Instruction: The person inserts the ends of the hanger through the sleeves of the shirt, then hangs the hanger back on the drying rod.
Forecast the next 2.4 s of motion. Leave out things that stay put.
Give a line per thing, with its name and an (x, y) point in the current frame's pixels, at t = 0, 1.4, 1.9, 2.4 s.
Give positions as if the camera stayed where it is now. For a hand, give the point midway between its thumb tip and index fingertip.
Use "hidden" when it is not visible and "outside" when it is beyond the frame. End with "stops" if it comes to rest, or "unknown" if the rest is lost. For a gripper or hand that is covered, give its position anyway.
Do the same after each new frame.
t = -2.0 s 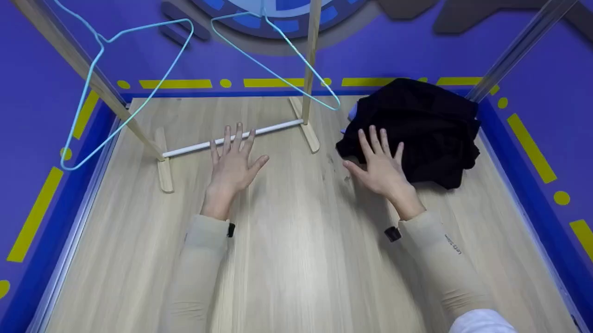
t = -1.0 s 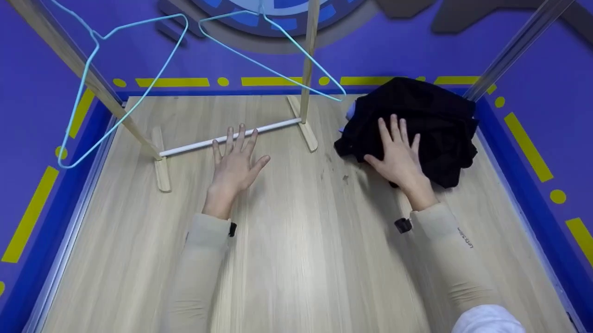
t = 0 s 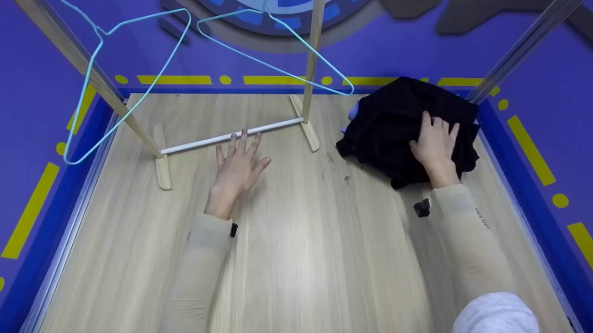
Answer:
black shirt: (410, 130) (407, 134) (400, 136) (391, 139)
left hand: (268, 149) (279, 162) (291, 167) (302, 163)
right hand: (420, 130) (413, 133) (397, 132) (378, 135)

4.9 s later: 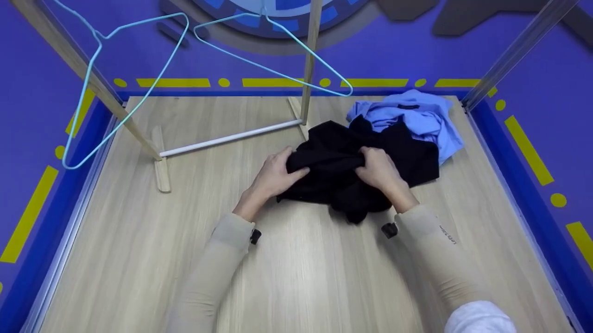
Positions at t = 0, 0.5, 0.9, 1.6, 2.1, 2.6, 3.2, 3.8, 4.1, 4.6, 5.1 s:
black shirt: (354, 168) (343, 174) (328, 181) (327, 182) (330, 181) (329, 181) (327, 182) (318, 184) (314, 185) (307, 187) (306, 187)
right hand: (362, 166) (347, 170) (330, 176) (340, 160) (389, 160) (386, 172) (386, 178) (352, 179) (345, 181) (328, 175) (340, 167)

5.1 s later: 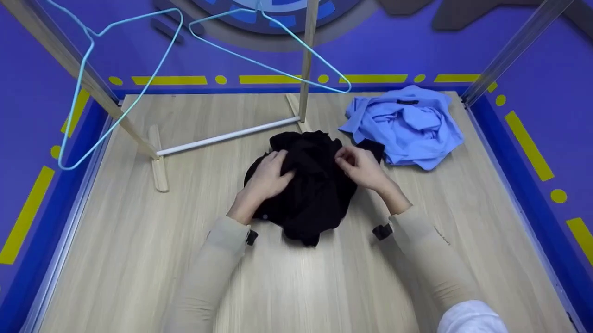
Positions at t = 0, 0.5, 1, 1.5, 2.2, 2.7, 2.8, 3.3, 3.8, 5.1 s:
black shirt: (305, 185) (305, 184) (305, 182) (310, 178) (310, 176) (308, 178) (309, 178) (307, 179) (310, 177) (315, 169)
left hand: (296, 165) (293, 164) (289, 166) (286, 172) (279, 159) (280, 146) (279, 146) (276, 153) (282, 148) (279, 138)
right hand: (339, 165) (336, 189) (346, 169) (363, 153) (366, 146) (351, 153) (349, 158) (348, 166) (356, 156) (366, 138)

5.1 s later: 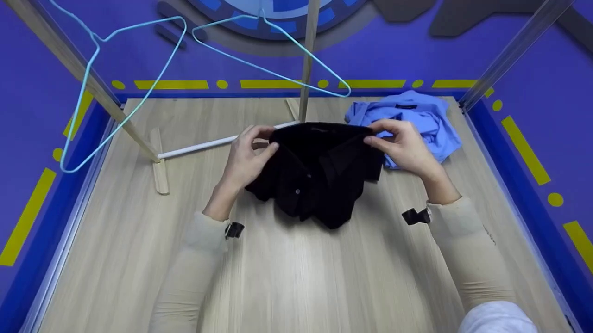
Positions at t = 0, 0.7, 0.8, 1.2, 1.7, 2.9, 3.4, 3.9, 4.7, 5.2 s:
left hand: (280, 141) (284, 141) (284, 140) (285, 139) (286, 139) (267, 136) (218, 110) (173, 97) (90, 82) (97, 85)
right hand: (366, 141) (362, 141) (362, 141) (356, 146) (359, 155) (361, 148) stops

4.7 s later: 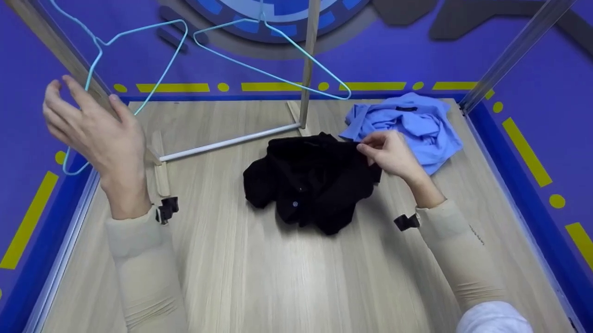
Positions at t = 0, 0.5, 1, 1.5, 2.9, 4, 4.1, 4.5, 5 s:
turquoise wire hanger: (117, 72) (123, 68) (117, 67) (126, 69) (123, 69) (145, 88) (149, 90) (171, 101) (186, 115)
left hand: (93, 86) (100, 89) (112, 92) (110, 92) (103, 97) (117, 115) (120, 116) (135, 124) (147, 134)

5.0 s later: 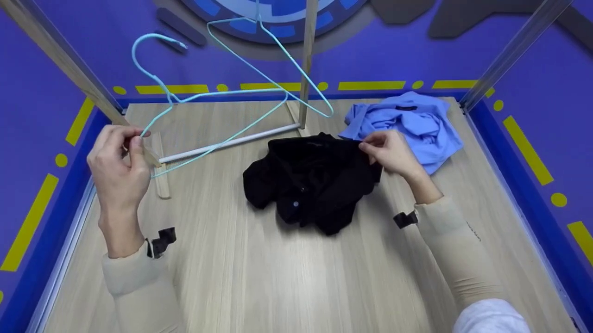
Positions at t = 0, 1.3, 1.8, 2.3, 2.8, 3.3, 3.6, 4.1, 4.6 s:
turquoise wire hanger: (185, 117) (246, 153) (262, 157) (269, 159) (269, 158) (265, 151) (270, 152) (280, 157) (291, 161)
left hand: (146, 137) (211, 159) (227, 160) (234, 161) (235, 161) (232, 157) (238, 158) (248, 162) (260, 164)

